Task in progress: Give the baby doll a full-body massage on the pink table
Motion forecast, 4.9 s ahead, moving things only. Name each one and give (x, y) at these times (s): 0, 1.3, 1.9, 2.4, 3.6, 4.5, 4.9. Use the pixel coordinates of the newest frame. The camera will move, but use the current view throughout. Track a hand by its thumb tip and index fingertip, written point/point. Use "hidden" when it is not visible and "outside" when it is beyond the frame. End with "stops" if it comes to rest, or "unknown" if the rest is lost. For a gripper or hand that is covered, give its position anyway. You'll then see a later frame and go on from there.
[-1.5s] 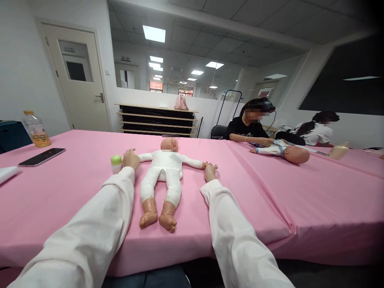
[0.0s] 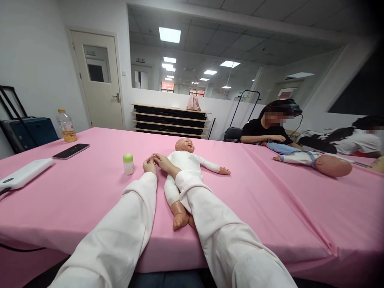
left hand: (150, 155)/(151, 155) (157, 157)/(157, 155) (160, 158)/(160, 157) (149, 163)/(148, 161) (170, 169)/(171, 156) (172, 166)/(172, 160) (183, 177)/(180, 163)
right hand: (154, 157)/(150, 156) (154, 156)/(154, 154) (156, 155)/(156, 154) (188, 230)/(168, 215) (171, 174)/(165, 166) (172, 169)/(172, 169) (183, 160)/(174, 167)

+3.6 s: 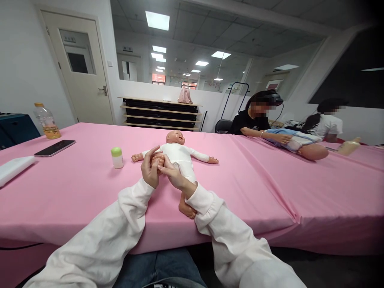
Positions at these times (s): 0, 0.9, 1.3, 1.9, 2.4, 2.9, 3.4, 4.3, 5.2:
left hand: (157, 159)/(158, 147) (160, 156)/(159, 151) (171, 166)/(168, 153) (180, 210)/(189, 197) (206, 201)/(215, 183) (203, 181)/(201, 174) (204, 186)/(206, 173) (208, 190)/(206, 185) (175, 155)/(180, 158)
right hand: (158, 164)/(152, 157) (159, 159)/(159, 160) (170, 151)/(162, 157) (185, 220)/(189, 199) (212, 199)/(213, 187) (199, 183)/(200, 169) (207, 176)/(203, 176) (215, 179)/(207, 182) (206, 186)/(203, 185)

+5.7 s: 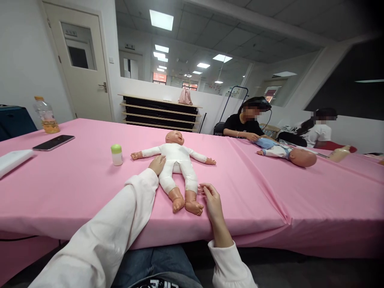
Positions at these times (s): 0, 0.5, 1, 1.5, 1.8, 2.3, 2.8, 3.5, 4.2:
right hand: (203, 186)/(200, 186) (199, 181)/(201, 174) (189, 155)/(186, 153) (187, 158)/(186, 154) stops

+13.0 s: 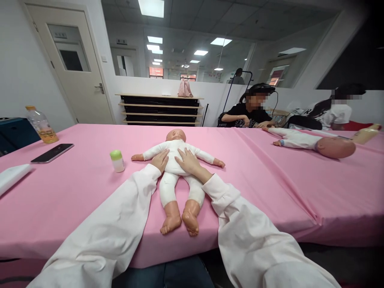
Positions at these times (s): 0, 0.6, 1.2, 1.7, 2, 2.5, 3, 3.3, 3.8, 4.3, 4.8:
left hand: (167, 156)/(169, 150) (160, 157)/(159, 148) (122, 156)/(100, 152) (125, 162)/(109, 160) stops
right hand: (175, 157)/(178, 149) (185, 150)/(183, 144) (179, 158)/(176, 152) stops

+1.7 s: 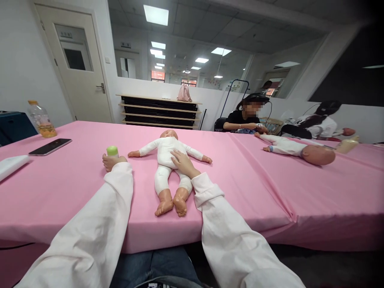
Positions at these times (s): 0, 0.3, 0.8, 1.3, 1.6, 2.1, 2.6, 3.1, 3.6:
left hand: (120, 158)/(105, 155) (121, 159)/(105, 156) (122, 159)/(105, 156) (123, 160)/(106, 156) (123, 160)/(107, 156) (122, 159)/(106, 156) (122, 160)/(106, 156) (121, 160)/(107, 156) (126, 157)/(113, 151)
right hand: (172, 157)/(170, 152) (172, 157)/(170, 152) (172, 157)/(170, 152) (172, 158)/(170, 152) (172, 157)/(170, 152) (172, 158)/(170, 152) (172, 157)/(170, 152) (172, 157)/(170, 152) (177, 149)/(175, 142)

